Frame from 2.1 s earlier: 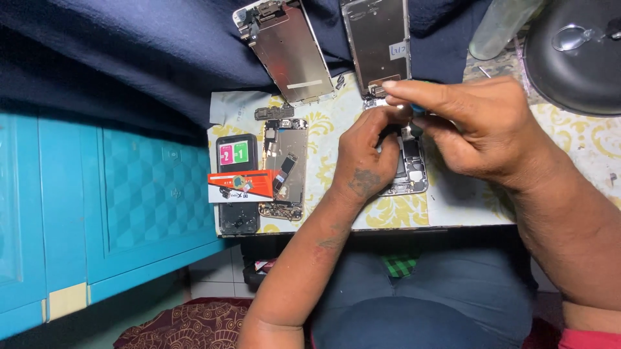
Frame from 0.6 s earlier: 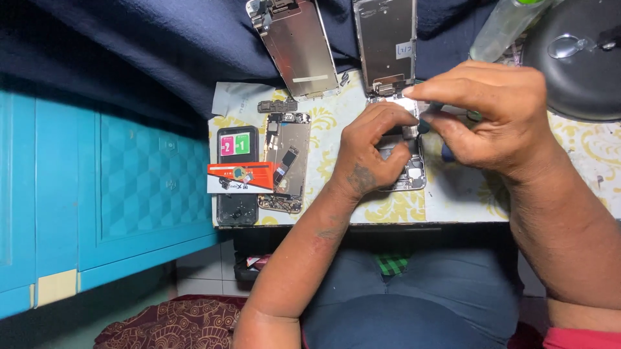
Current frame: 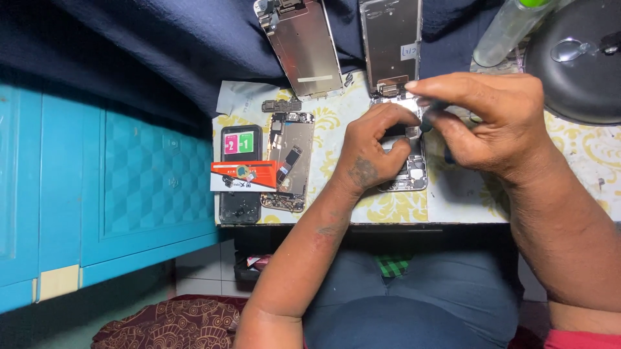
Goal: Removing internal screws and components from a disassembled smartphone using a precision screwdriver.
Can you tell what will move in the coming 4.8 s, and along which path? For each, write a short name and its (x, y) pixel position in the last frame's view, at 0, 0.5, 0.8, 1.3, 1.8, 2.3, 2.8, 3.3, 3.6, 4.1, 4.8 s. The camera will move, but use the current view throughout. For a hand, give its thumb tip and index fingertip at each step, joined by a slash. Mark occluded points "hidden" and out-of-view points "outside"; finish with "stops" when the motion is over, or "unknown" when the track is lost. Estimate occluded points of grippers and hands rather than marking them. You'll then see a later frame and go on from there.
right hand: (438, 109)/(416, 90) (445, 104)/(421, 75) (456, 115)/(413, 85) (430, 114)/(417, 83) (441, 108)/(419, 78) (434, 109)/(412, 102) (447, 109)/(414, 87) (447, 114)/(418, 84) (444, 102)/(416, 81) (425, 115)/(415, 77) (441, 106)/(425, 76)

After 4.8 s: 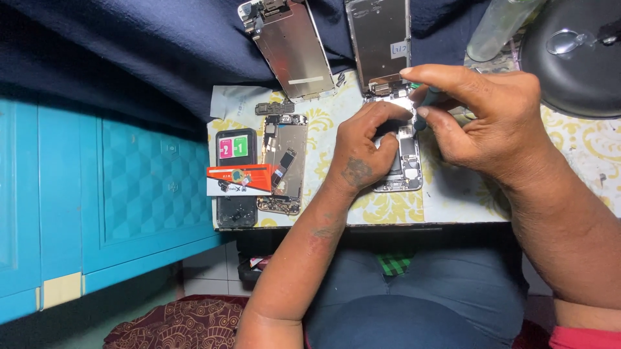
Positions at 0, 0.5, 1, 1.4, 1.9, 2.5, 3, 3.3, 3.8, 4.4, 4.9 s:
blue precision screwdriver: (426, 106) (426, 106) (423, 115) (425, 111) (418, 122) (423, 121) (429, 112) (448, 121) (424, 117) (419, 115) (418, 117)
left hand: (386, 139)/(407, 118) (386, 139)/(408, 117) (387, 136)/(408, 111) (386, 138)/(407, 116) (386, 139)/(409, 118) (387, 139)/(405, 120) (371, 129)/(385, 114) (375, 126)/(387, 112) (383, 134)/(399, 120) (389, 140)/(406, 126) (394, 137)/(406, 121)
right hand: (432, 105)/(413, 76) (431, 108)/(410, 80) (433, 119)/(404, 83) (433, 113)/(409, 68) (438, 116)/(398, 92) (450, 122)/(397, 95) (442, 106)/(415, 67) (451, 114)/(449, 80) (435, 108)/(413, 95) (432, 110)/(414, 96) (414, 117)/(404, 104)

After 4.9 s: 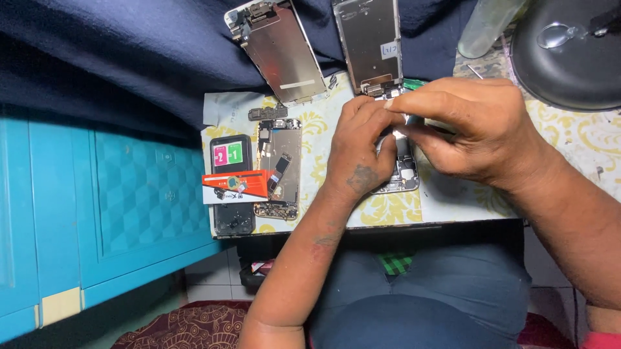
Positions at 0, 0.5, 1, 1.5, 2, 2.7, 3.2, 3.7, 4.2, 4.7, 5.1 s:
blue precision screwdriver: (410, 119) (407, 115) (416, 116) (420, 114) (418, 118) (417, 116) (420, 116) (430, 106) (451, 92) (456, 89) (467, 86)
left hand: (388, 138)/(400, 122) (388, 138)/(399, 125) (384, 143)/(400, 125) (383, 140)/(399, 123) (387, 139)/(400, 123) (385, 142)/(400, 126) (386, 141)/(400, 124) (385, 141)/(399, 124) (395, 148)/(404, 123) (404, 140)/(400, 135) (402, 134)/(399, 136)
right hand: (407, 119)/(396, 107) (436, 118)/(393, 99) (451, 127)/(400, 88) (418, 118)/(406, 90) (446, 121)/(400, 96) (441, 121)/(404, 93) (424, 107)/(411, 75) (427, 101)/(419, 66) (450, 77)/(463, 33) (456, 77)/(474, 28) (470, 72)/(498, 19)

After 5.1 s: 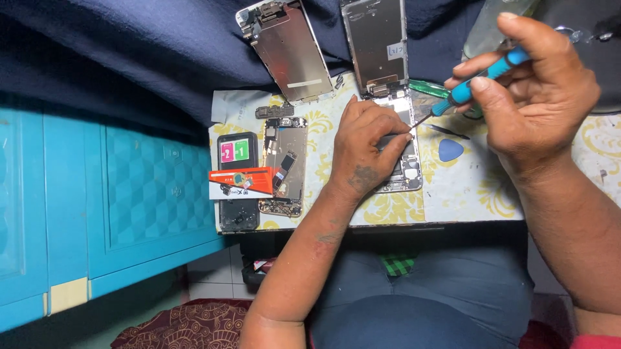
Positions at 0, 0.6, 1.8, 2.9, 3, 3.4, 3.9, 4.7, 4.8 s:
blue precision screwdriver: (472, 87) (468, 87) (470, 89) (457, 106) (456, 106) (453, 112) (448, 114) (446, 113) (441, 124)
left hand: (407, 134)/(404, 135) (289, 134)/(292, 130) (268, 119)/(274, 116) (401, 171)/(391, 144) (401, 170)/(391, 145) (397, 172)/(391, 137) (397, 169)/(402, 144) stops
right hand: (475, 74)/(503, 21) (478, 72)/(496, 22) (476, 74)/(495, 20) (455, 92)/(460, 61) (455, 95)/(459, 62) (452, 101)/(458, 68) (448, 105)/(449, 73) (443, 105)/(444, 76) (439, 113)/(441, 89)

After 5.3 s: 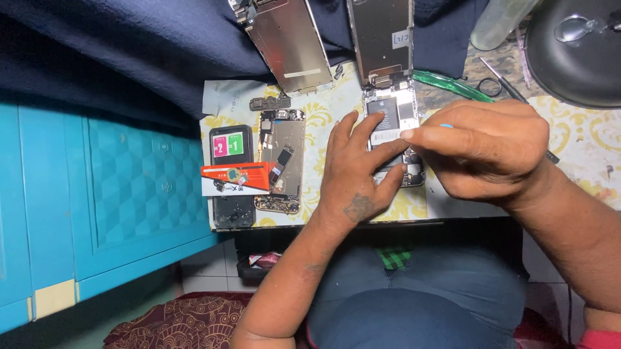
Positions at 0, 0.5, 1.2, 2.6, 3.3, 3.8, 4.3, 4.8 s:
right hand: (426, 132)/(411, 133) (426, 134)/(416, 127) (443, 138)/(409, 132) (435, 126)/(427, 97) (436, 129)/(426, 95) (425, 131)/(422, 120) (439, 124)/(425, 94) (425, 137)/(424, 116)

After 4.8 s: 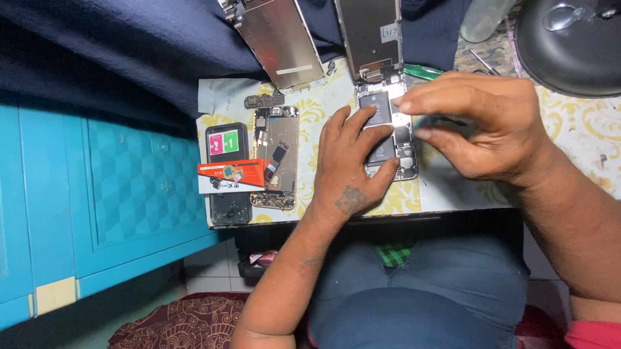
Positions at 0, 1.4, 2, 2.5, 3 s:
blue precision screwdriver: (426, 121) (429, 110) (431, 114) (440, 109) (435, 112)
left hand: (392, 161)/(389, 129) (392, 160)/(388, 129) (391, 160)/(387, 129) (392, 160)/(386, 129) (393, 159)/(385, 143)
right hand: (412, 129)/(410, 108) (429, 108)/(423, 66) (425, 107)/(423, 81) (439, 101)/(443, 65) (440, 99)/(454, 53)

